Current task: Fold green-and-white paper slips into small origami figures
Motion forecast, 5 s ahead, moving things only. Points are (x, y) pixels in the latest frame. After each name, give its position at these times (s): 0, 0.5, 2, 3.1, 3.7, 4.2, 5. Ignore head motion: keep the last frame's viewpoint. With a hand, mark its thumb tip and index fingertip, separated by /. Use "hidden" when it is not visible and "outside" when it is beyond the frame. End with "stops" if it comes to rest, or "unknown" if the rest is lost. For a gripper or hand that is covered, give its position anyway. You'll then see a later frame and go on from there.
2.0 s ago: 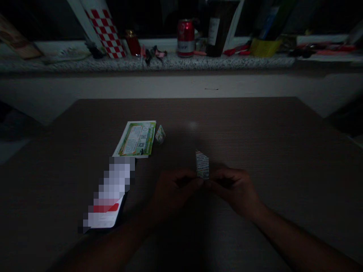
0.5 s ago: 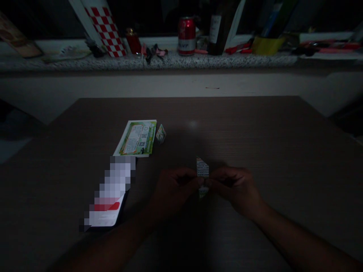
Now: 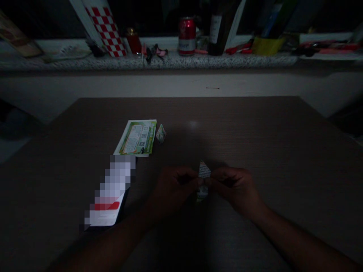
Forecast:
small folded green-and-white paper figure: (203, 181) (203, 184) (199, 179) (199, 179) (199, 180) (199, 180) (196, 176)
left hand: (203, 181)/(204, 184) (204, 181)/(204, 183) (202, 175)/(200, 170) (197, 177)/(197, 168) (199, 176)/(194, 169) (198, 177)/(194, 172) (195, 170)/(195, 163)
right hand: (205, 182)/(207, 183) (205, 181)/(207, 183) (202, 176)/(200, 166) (202, 174)/(201, 169) (203, 174)/(203, 168) (203, 175)/(207, 174) (204, 180)/(193, 174)

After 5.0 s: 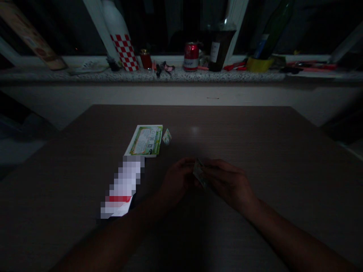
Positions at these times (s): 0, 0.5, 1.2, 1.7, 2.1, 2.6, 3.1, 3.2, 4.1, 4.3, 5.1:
small folded green-and-white paper figure: (199, 173) (199, 173) (201, 171) (201, 172) (193, 159) (178, 140) (175, 138) stops
green-and-white printed paper slip: (145, 141) (145, 141) (145, 141) (145, 141) (145, 141) (145, 141) (145, 141) (145, 141) (149, 141) (149, 137) (206, 170)
left hand: (198, 168)/(198, 162) (198, 170)/(199, 164) (201, 171)/(202, 165) (201, 171)/(203, 168) (194, 164)/(193, 157) (170, 159)/(170, 154) (145, 154)/(147, 149) (142, 152)/(143, 148) (135, 144)/(138, 140) (118, 134)/(120, 128) (192, 181)/(195, 176)
right hand: (206, 176)/(196, 171) (203, 178)/(194, 170) (204, 179)/(198, 178) (205, 178)/(198, 179) (197, 166)/(191, 169) (174, 139)/(176, 135) (175, 135)/(173, 138) (167, 140)/(166, 141) (156, 151)/(158, 153) (155, 143)/(154, 145) (226, 171)/(224, 176)

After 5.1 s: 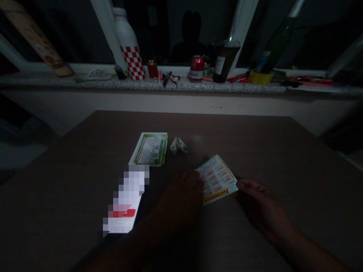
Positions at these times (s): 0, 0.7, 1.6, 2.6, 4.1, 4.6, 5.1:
green-and-white printed paper slip: (214, 181) (214, 192) (213, 195) stops
left hand: (201, 193)/(203, 187) (210, 201)/(218, 194) (199, 191)/(205, 184) (200, 190)/(203, 185) (199, 187)/(197, 180) stops
right hand: (237, 183)/(234, 188) (220, 190)/(212, 186) (218, 198)/(213, 199) stops

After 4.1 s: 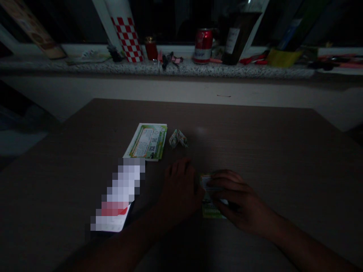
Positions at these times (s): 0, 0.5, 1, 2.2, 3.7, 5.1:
green-and-white printed paper slip: (213, 196) (213, 196) (213, 196) (215, 198) (216, 195) (218, 188)
left hand: (198, 185)/(196, 178) (197, 184)/(196, 178) (197, 184)/(196, 178) (208, 202)/(215, 192) (207, 204)/(220, 198) (203, 184)/(201, 180)
right hand: (216, 202)/(210, 201) (216, 203)/(210, 202) (216, 202)/(210, 202) (217, 202)/(208, 201) (225, 182)/(221, 179) (233, 189)/(230, 181)

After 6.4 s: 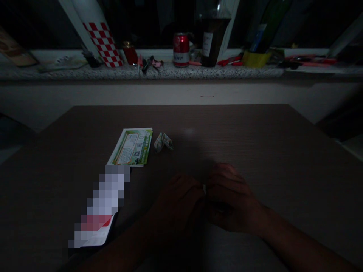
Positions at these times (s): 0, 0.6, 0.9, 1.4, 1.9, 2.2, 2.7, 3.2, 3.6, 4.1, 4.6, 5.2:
green-and-white printed paper slip: (205, 190) (209, 188) (207, 188) (208, 193) (207, 196) (208, 195) (213, 192) (207, 211) (210, 217) (207, 214) (208, 205) (207, 203)
left hand: (201, 201)/(205, 205) (192, 194)/(195, 196) (189, 192)/(193, 191) (196, 198)/(200, 198) (200, 203)/(203, 204) (193, 198)/(198, 198) (187, 190)/(188, 174) (194, 181)/(195, 189) (199, 191)/(199, 200) (203, 204)/(204, 211) (204, 201)/(204, 207) (202, 200)/(206, 201)
right hand: (209, 203)/(211, 205) (226, 190)/(227, 196) (229, 191)/(229, 195) (215, 199)/(217, 202) (210, 205)/(213, 208) (219, 200)/(220, 204) (229, 194)/(230, 197) (227, 197)/(214, 188) (225, 236)/(210, 218) (210, 230)/(221, 220) (210, 209)/(212, 194) (212, 203)/(212, 201)

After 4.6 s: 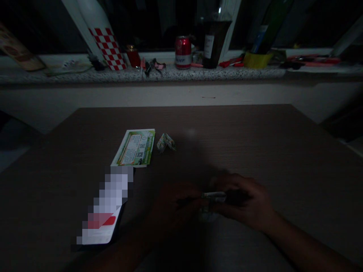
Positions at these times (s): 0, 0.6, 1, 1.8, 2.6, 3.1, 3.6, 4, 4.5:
green-and-white printed paper slip: (210, 205) (209, 203) (210, 201) (210, 197) (209, 197) (210, 198) (212, 200) (212, 199) (213, 202)
left hand: (206, 200)/(206, 207) (205, 200)/(209, 201) (204, 201)/(210, 201) (203, 202)/(212, 197) (201, 201)/(208, 197) (205, 205)/(212, 203) (207, 207)/(214, 206) stops
right hand: (213, 209)/(215, 194) (215, 203)/(215, 201) (215, 203)/(214, 200) (217, 204)/(214, 204) (221, 201)/(216, 201) (218, 204)/(213, 203) (222, 206)/(219, 211) stops

